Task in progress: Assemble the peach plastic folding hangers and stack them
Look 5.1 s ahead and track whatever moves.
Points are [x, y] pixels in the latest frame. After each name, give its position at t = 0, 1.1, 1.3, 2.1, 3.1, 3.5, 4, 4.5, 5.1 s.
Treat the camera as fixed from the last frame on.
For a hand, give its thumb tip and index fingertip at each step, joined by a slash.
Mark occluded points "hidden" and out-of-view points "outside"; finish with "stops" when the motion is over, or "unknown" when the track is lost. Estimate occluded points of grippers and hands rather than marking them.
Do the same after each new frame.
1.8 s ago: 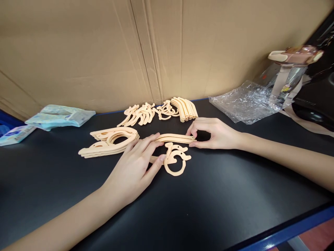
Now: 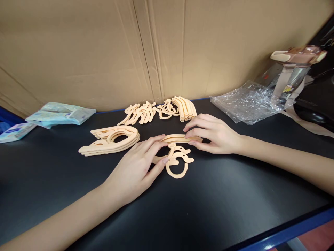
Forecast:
peach plastic hanger hook: [176, 164] [176, 164] [177, 165] [177, 174] [177, 177] [175, 176] [170, 164] [164, 146] [166, 154]
left hand: [168, 158]/[169, 148] [167, 159]/[170, 147] [173, 173]/[177, 164] [173, 182]/[173, 182] [172, 191]/[177, 187] [169, 178]/[173, 180] [162, 167]/[167, 167] [156, 151]/[157, 152] [151, 153]/[161, 153]
right hand: [190, 143]/[186, 140] [188, 143]/[184, 135] [191, 133]/[186, 130] [187, 160]/[174, 149] [191, 156]/[176, 152] [191, 157]/[179, 152] [191, 152]/[179, 149] [191, 148]/[179, 144] [183, 176]/[180, 161]

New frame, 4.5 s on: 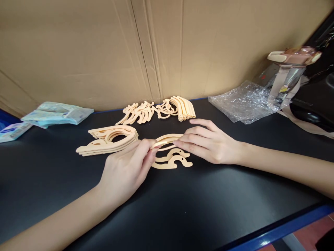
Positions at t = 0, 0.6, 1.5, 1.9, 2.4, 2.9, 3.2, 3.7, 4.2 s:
peach plastic hanger hook: [162, 146] [164, 153] [182, 112] [180, 116] [187, 116] [191, 121] [188, 121] [188, 125] [187, 126]
curved peach hanger arm: [174, 139] [174, 139] [178, 146] [162, 164] [160, 183] [133, 208] [121, 227] [128, 222] [158, 188]
left hand: [154, 150]/[156, 151] [149, 152]/[159, 152] [153, 146]/[151, 147] [148, 138]/[149, 139] [158, 143]/[162, 144] [169, 161]/[176, 152] [166, 169]/[177, 159] [162, 168]/[163, 167] [158, 183]/[152, 197]
right hand: [189, 147]/[177, 143] [180, 175]/[178, 160] [189, 121]/[188, 125] [188, 126]/[187, 121] [187, 134]/[181, 125] [185, 139]/[180, 117] [185, 139]/[179, 123] [184, 139]/[178, 130] [183, 138]/[177, 130]

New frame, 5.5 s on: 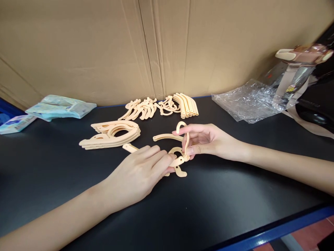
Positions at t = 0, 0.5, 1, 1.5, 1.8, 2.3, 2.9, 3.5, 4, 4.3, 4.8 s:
peach plastic hanger hook: [186, 136] [188, 130] [187, 136] [188, 134] [188, 133] [185, 130] [165, 116] [157, 130] [159, 131] [156, 138] [157, 152]
curved peach hanger arm: [154, 159] [152, 160] [155, 160] [151, 163] [150, 163] [146, 166] [158, 156] [140, 180] [138, 183] [143, 181] [127, 206]
curved peach hanger arm: [174, 137] [174, 137] [174, 137] [174, 137] [174, 137] [174, 137] [180, 136] [185, 130] [192, 137] [191, 148] [190, 148]
left hand: [174, 166]/[172, 167] [174, 164]/[168, 166] [175, 165]/[170, 171] [176, 166]/[168, 167] [174, 164]/[168, 167] [172, 163]/[172, 152] [168, 155]/[171, 140] [167, 152]/[176, 143] [164, 145]/[173, 147] [166, 155]/[171, 153] [166, 153]/[170, 155]
right hand: [185, 155]/[172, 137] [188, 149]/[179, 127] [187, 153]/[177, 132] [185, 153]/[176, 135] [184, 154]/[177, 135] [183, 150]/[174, 135] [184, 140]/[181, 138] [189, 132]/[192, 129] [187, 141]/[197, 141] [187, 157]/[191, 151] [186, 157]/[193, 149]

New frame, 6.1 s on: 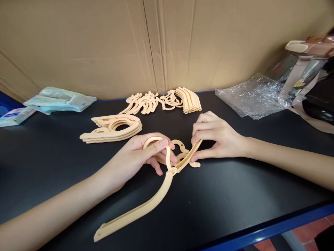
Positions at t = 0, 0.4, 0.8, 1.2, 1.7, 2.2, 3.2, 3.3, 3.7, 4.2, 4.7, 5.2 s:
curved peach hanger arm: [139, 212] [140, 216] [141, 216] [143, 221] [136, 203] [135, 204] [136, 212] [136, 213] [136, 206] [134, 211] [136, 205] [137, 212]
left hand: [174, 140]/[174, 151] [171, 137]/[172, 147] [174, 138]/[173, 148] [176, 142]/[175, 152] [179, 147]/[178, 162] [174, 139]/[174, 148] [175, 143]/[176, 151] [176, 144]/[177, 153] [176, 144]/[178, 153] [178, 147]/[179, 156] [177, 145]/[177, 155] [176, 143]/[177, 153]
right hand: [190, 164]/[195, 148] [189, 160]/[195, 146] [189, 165]/[195, 150] [192, 168]/[195, 151] [191, 165]/[197, 148] [190, 166]/[198, 148] [191, 172]/[198, 152] [190, 171]/[197, 151] [190, 169]/[195, 150] [191, 172]/[197, 152] [190, 171]/[198, 151] [192, 174]/[200, 152]

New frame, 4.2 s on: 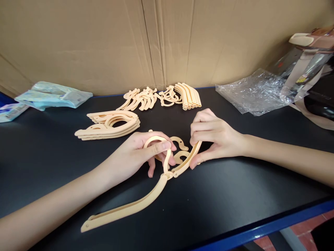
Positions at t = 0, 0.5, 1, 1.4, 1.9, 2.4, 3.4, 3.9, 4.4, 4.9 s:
peach plastic hanger hook: [163, 146] [164, 145] [163, 143] [163, 145] [165, 146] [159, 136] [175, 148] [174, 153] [142, 147] [140, 126]
curved peach hanger arm: [130, 210] [132, 204] [133, 211] [132, 210] [130, 202] [140, 187] [185, 188] [180, 173] [156, 213] [136, 207]
curved peach hanger arm: [192, 154] [192, 153] [193, 154] [193, 155] [192, 153] [192, 143] [193, 141] [193, 144] [192, 141] [193, 138]
left hand: [177, 144]/[177, 153] [176, 142]/[175, 152] [174, 140]/[175, 150] [174, 142]/[175, 152] [177, 144]/[177, 155] [176, 156]/[173, 148] [171, 148]/[179, 145] [160, 148]/[174, 140] [159, 137]/[174, 140] [161, 121]/[167, 144]
right hand: [189, 170]/[196, 149] [189, 169]/[197, 149] [190, 171]/[198, 149] [191, 171]/[196, 150] [190, 169]/[197, 148] [186, 154]/[197, 141] [186, 153]/[195, 143] [187, 157]/[198, 145] [187, 152]/[186, 144] [187, 149]/[183, 142]

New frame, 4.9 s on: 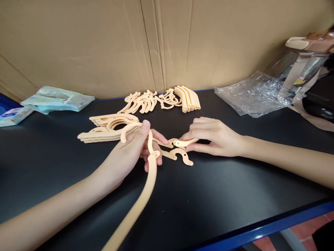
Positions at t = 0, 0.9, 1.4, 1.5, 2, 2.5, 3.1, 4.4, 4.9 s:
peach plastic hanger hook: [141, 130] [165, 136] [168, 133] [170, 129] [171, 130] [176, 135] [175, 135] [171, 128] [174, 129]
curved peach hanger arm: [138, 208] [135, 198] [135, 190] [140, 187] [140, 188] [141, 189] [140, 190] [140, 185] [138, 185]
curved peach hanger arm: [193, 141] [196, 156] [196, 152] [197, 151] [197, 148] [198, 147] [198, 149] [199, 146] [199, 146]
left hand: [161, 124]/[167, 146] [176, 145]/[171, 161] [171, 149]/[179, 148] [173, 149]/[182, 148] [175, 150]/[182, 153] [178, 155]/[186, 155] [179, 161]/[182, 165] [175, 151]/[186, 156] [175, 152]/[183, 168]
right hand: [186, 151]/[183, 144] [186, 169]/[182, 160] [186, 167]/[182, 156] [186, 166]/[183, 157] [186, 161]/[190, 156] [184, 166]/[189, 156] [182, 166]/[193, 156] [183, 161]/[191, 151] [183, 161]/[192, 151]

